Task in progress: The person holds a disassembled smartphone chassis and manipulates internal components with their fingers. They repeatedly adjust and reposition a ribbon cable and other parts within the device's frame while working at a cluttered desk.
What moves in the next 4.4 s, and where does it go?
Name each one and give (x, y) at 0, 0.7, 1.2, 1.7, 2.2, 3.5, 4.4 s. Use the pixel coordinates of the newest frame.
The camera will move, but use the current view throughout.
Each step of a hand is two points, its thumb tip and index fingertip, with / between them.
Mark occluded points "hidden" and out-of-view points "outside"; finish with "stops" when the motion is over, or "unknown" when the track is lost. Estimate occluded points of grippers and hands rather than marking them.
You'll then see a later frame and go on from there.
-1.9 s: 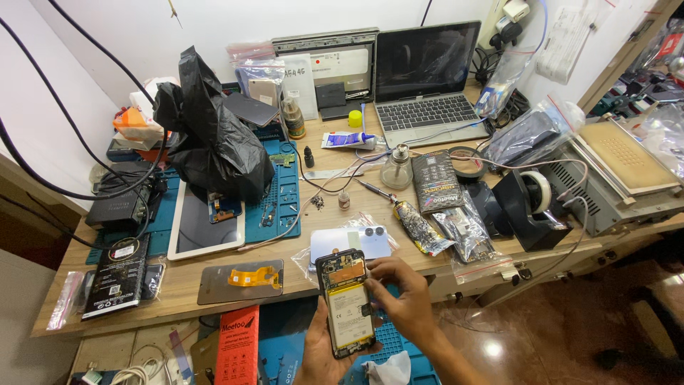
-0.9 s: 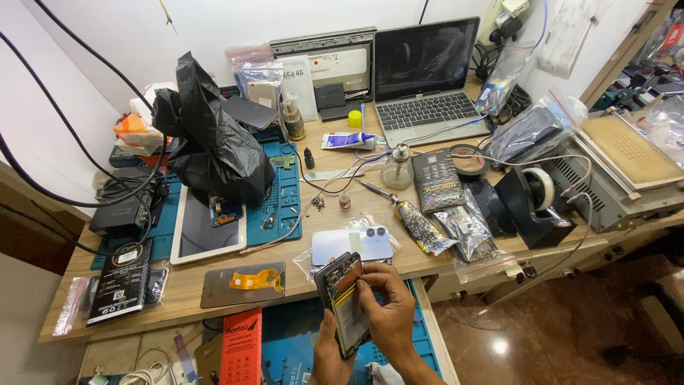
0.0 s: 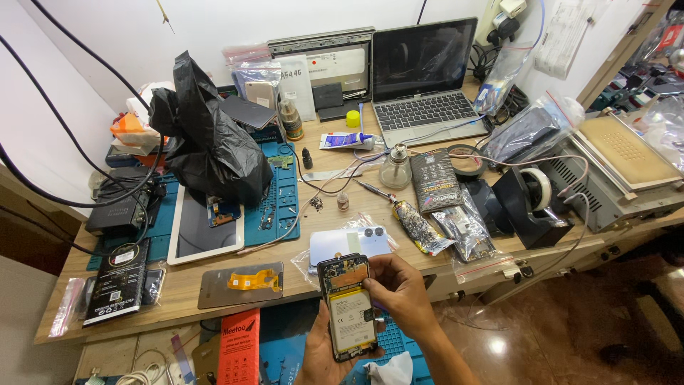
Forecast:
disassembled smartphone chassis: (347, 307) (349, 308) (350, 308) (355, 310) (353, 309) (347, 304) (325, 301)
left hand: (322, 302)/(359, 292) (325, 301)/(361, 293) (325, 301)/(360, 294) (330, 301)/(366, 298) (328, 299)/(365, 298) (322, 298)/(360, 294) (303, 314)/(322, 298)
right hand: (364, 282)/(366, 269) (365, 283)/(370, 272) (369, 285)/(365, 258) (377, 285)/(359, 264) (374, 282)/(357, 261) (366, 277)/(352, 251) (341, 295)/(341, 273)

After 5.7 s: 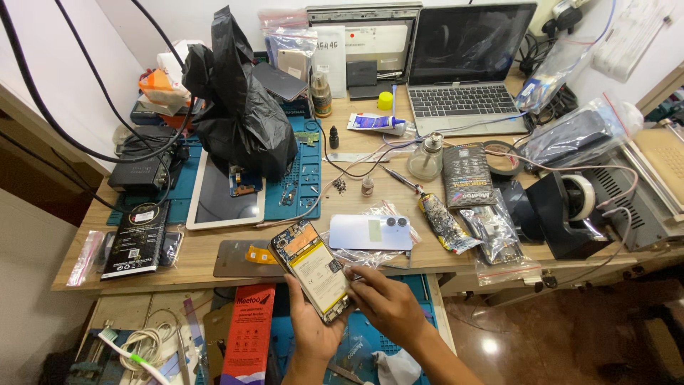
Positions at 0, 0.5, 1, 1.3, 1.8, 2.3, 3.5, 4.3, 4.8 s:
disassembled smartphone chassis: (313, 272) (314, 270) (314, 270) (314, 270) (314, 271) (315, 271) (352, 283) (362, 289) (363, 289)
left hand: (287, 280)/(320, 257) (289, 278)/(321, 255) (287, 277)/(322, 257) (286, 276)/(323, 256) (286, 277)/(325, 253) (288, 276)/(324, 254) (323, 279)/(364, 267) (333, 280)/(371, 278) (335, 281)/(372, 281)
right hand: (350, 291)/(353, 284) (351, 297)/(352, 282) (348, 293)/(352, 286) (336, 306)/(345, 300) (329, 312)/(337, 308) (328, 312)/(335, 309) (377, 266)/(368, 253) (384, 268)/(383, 262) (385, 269)/(386, 266)

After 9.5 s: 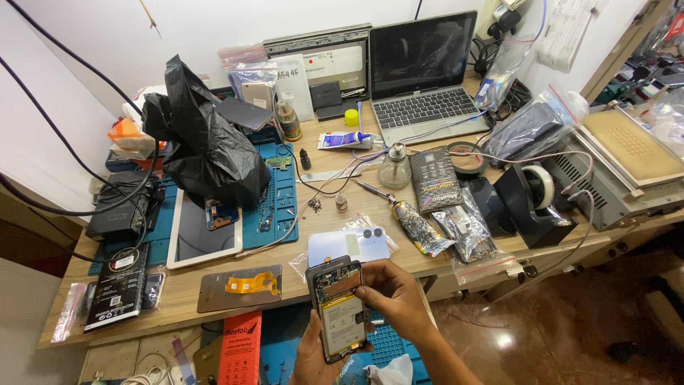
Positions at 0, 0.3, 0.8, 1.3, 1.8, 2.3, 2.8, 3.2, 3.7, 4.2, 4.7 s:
right hand: (358, 289)/(358, 276) (357, 287)/(356, 277) (358, 285)/(356, 276) (356, 286)/(355, 279) (357, 284)/(354, 277) (356, 290)/(362, 278) (355, 287)/(355, 288) (355, 291)/(359, 291) (357, 288)/(360, 291) (354, 285)/(363, 280) (356, 285)/(361, 276)

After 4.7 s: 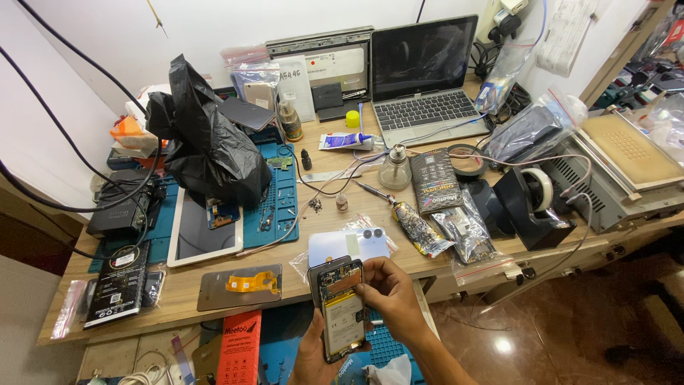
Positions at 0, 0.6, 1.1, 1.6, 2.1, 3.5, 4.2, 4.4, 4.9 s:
right hand: (357, 285)/(361, 276) (358, 287)/(358, 275) (359, 287)/(361, 270) (359, 288)/(361, 271) (359, 286)/(361, 271) (357, 287)/(359, 291) (357, 284)/(367, 281) stops

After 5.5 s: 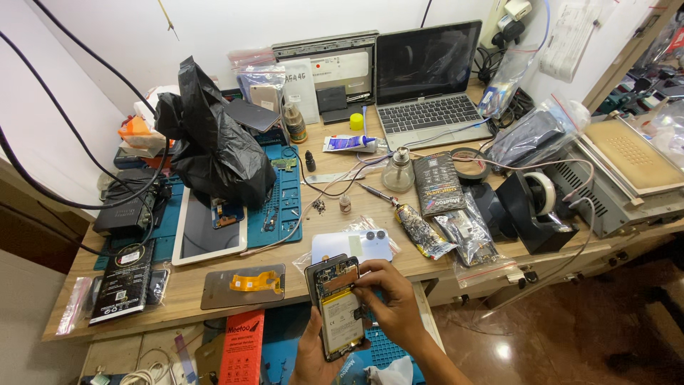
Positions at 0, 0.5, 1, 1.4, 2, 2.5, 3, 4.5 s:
disassembled smartphone chassis: (338, 307) (340, 307) (341, 308) (344, 308) (345, 308) (344, 308) (346, 310) (324, 302)
left hand: (315, 307)/(347, 295) (318, 308)/(350, 295) (319, 306)/(350, 295) (321, 307)/(350, 296) (320, 307)/(352, 296) (319, 306)/(352, 297) (322, 307)/(353, 296) (300, 304)/(333, 285)
right hand: (358, 287)/(357, 285) (362, 287)/(364, 291) (362, 286)/(363, 290) (361, 286)/(366, 261) (361, 286)/(367, 264) (361, 289)/(362, 263) (362, 288)/(365, 266) (324, 331)/(337, 267)

